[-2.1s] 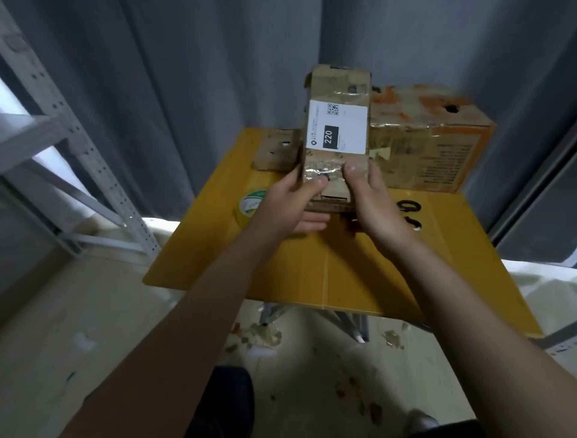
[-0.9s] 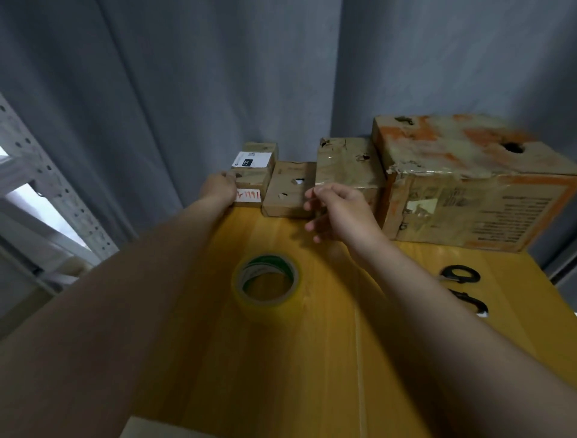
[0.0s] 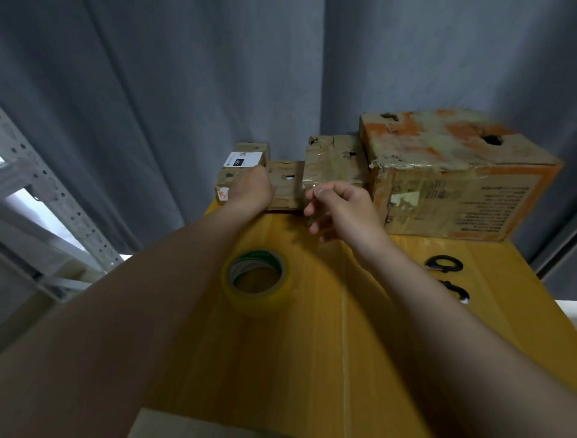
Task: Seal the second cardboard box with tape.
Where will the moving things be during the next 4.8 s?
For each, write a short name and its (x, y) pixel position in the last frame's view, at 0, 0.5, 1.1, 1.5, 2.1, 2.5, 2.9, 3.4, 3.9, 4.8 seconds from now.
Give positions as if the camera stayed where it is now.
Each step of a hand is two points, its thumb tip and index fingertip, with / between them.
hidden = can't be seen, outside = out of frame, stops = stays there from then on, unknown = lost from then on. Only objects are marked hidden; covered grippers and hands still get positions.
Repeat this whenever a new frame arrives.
flat cardboard box with two holes: (283, 185) (274, 183) (366, 173) (395, 264) (414, 265) (407, 268) (441, 259) (434, 259) (435, 263) (406, 286)
left hand: (266, 183)/(262, 184) (247, 178)/(252, 190) (344, 181)/(298, 178) (366, 239)/(347, 222) (390, 247)/(372, 221) (382, 248)/(368, 227) (410, 310)/(385, 236) (401, 294)/(374, 237) (409, 304)/(386, 248) (343, 259)/(351, 270)
right hand: (319, 190)/(307, 198) (321, 185)/(312, 187) (406, 212)/(394, 199) (392, 264)/(409, 220) (407, 260)/(416, 226) (402, 259)/(406, 230) (434, 240)/(436, 230) (428, 243)/(438, 228) (424, 244)/(437, 227) (416, 253)/(403, 254)

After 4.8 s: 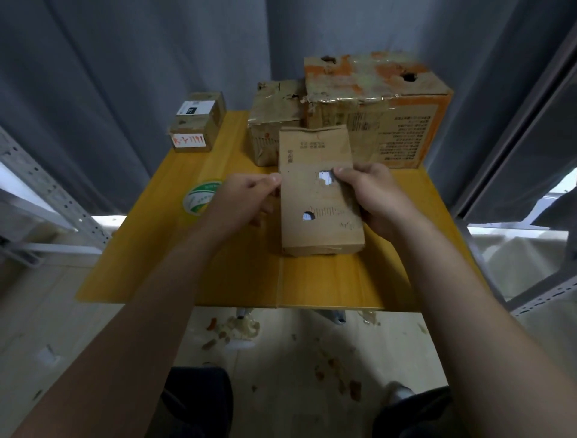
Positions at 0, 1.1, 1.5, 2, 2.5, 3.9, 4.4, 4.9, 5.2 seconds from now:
flat cardboard box with two holes: (320, 191) (290, 227) stops
roll of yellowish packing tape: (204, 200) (280, 180) (289, 173) (286, 187) (252, 196) (244, 304) (252, 332) (258, 321) (259, 319)
left hand: (276, 177)/(284, 187) (285, 186)/(284, 175) (300, 187)/(290, 185) (296, 175)/(287, 180) (248, 160)/(243, 181) (259, 259)/(267, 303) (274, 289)/(272, 316) (278, 277)/(281, 254) unknown
right hand: (334, 169)/(326, 173) (298, 161)/(301, 154) (309, 155)/(313, 156) (304, 147)/(305, 151) (291, 163)/(291, 168) (283, 213)/(287, 220) (292, 222)/(300, 230) (300, 219)/(307, 229) (298, 227)/(312, 209)

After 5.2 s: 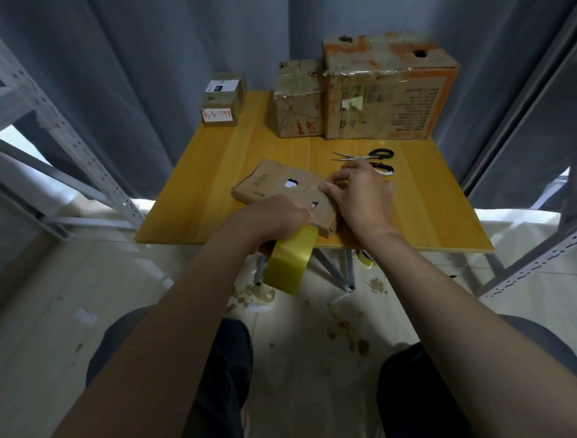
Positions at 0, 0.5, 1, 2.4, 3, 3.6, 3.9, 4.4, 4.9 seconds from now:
flat cardboard box with two holes: (286, 194) (285, 193) (281, 209) (293, 216) stops
roll of yellowish packing tape: (288, 260) (290, 259) (316, 285) (307, 297) (306, 295) (303, 294) (302, 297) (299, 297) (298, 299)
black-handled scissors: (369, 160) (369, 160) (369, 160) (379, 197) (394, 269) (372, 272) (368, 270) stops
right hand: (321, 183)/(333, 169) (287, 182)/(301, 167) (284, 193)/(295, 186) (378, 206)/(398, 196) (398, 271)/(407, 276) (366, 276)/(391, 280) (363, 276)/(382, 279) (362, 278)/(370, 280) (358, 277)/(372, 280)

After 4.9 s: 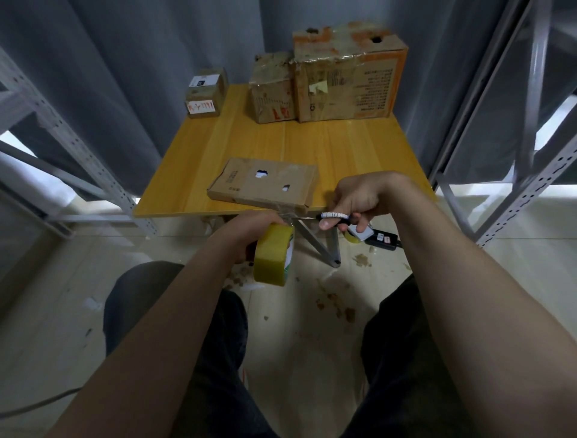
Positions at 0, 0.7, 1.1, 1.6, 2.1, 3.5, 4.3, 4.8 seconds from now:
roll of yellowish packing tape: (274, 254) (265, 269) (242, 211) (260, 167) (241, 161) (234, 162) (273, 181) (282, 190)
black-handled scissors: (320, 218) (320, 221) (321, 220) (322, 240) (347, 159) (341, 174) stops
left hand: (285, 226)/(285, 229) (290, 241)/(272, 240) (247, 178)/(247, 188) (238, 165)/(259, 154) (221, 160)/(239, 145) (218, 161)/(218, 162) (266, 148)/(275, 142) (284, 153)/(290, 150)
right hand: (320, 228)/(332, 230) (322, 237)/(340, 236) (325, 239)/(338, 237) (328, 255)/(344, 248) (339, 168)/(363, 160) (263, 218)/(279, 165) (259, 127)/(269, 148) (284, 146)/(295, 156)

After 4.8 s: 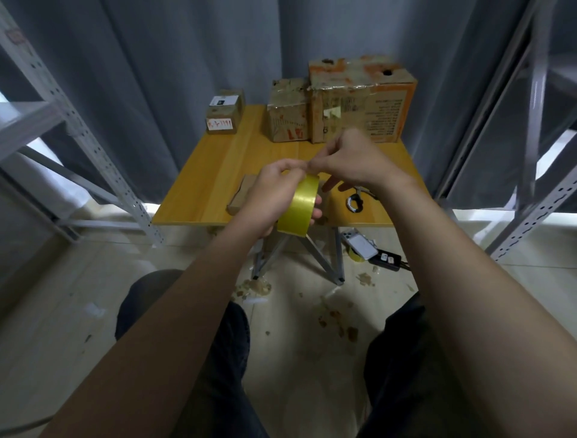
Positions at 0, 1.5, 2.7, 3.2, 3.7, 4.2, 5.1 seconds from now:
flat cardboard box with two holes: (263, 195) (263, 195) (263, 195) (263, 195) (263, 195) (280, 205) (272, 152)
roll of yellowish packing tape: (298, 205) (289, 259) (297, 263) (304, 259) (300, 264) (307, 266) (301, 142)
left hand: (303, 171)/(308, 169) (304, 226)/(305, 247) (309, 234)/(309, 245) (301, 234)/(321, 244) (294, 228)/(274, 239) (267, 223)/(273, 199) (267, 134)/(270, 120)
right hand: (303, 164)/(313, 174) (307, 165)/(310, 166) (302, 173)/(309, 185) (298, 210)/(321, 240) (292, 240)/(293, 249) (298, 240)/(298, 249) (301, 119)/(296, 135)

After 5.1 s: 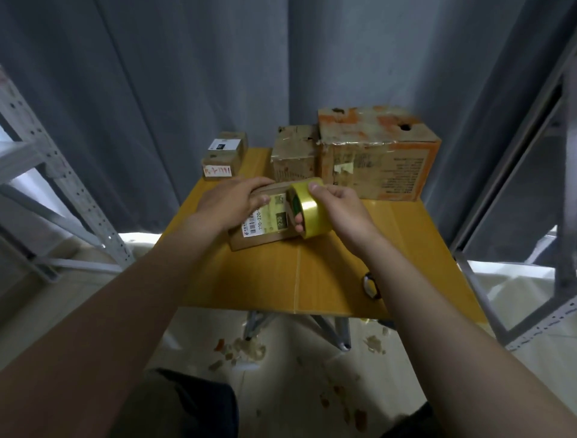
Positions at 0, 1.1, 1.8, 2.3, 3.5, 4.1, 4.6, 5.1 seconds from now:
flat cardboard box with two holes: (273, 215) (276, 203) (274, 207) (275, 205) (278, 204) (277, 208) (276, 208) (272, 206)
roll of yellowish packing tape: (309, 209) (307, 213) (308, 222) (310, 229) (313, 226) (309, 198) (308, 223) (302, 207)
left hand: (269, 194)/(272, 177) (288, 230)/(271, 170) (286, 230)/(269, 178) (287, 226)/(264, 178) (282, 220)/(284, 199) (279, 187)/(289, 175) (278, 183)/(280, 171) (286, 238)/(269, 175)
right hand: (310, 185)/(303, 199) (304, 201)/(298, 208) (305, 200)/(298, 212) (303, 203)/(300, 215) (311, 190)/(305, 215) (309, 181)/(300, 189) (304, 199)/(300, 210) (299, 191)/(292, 199)

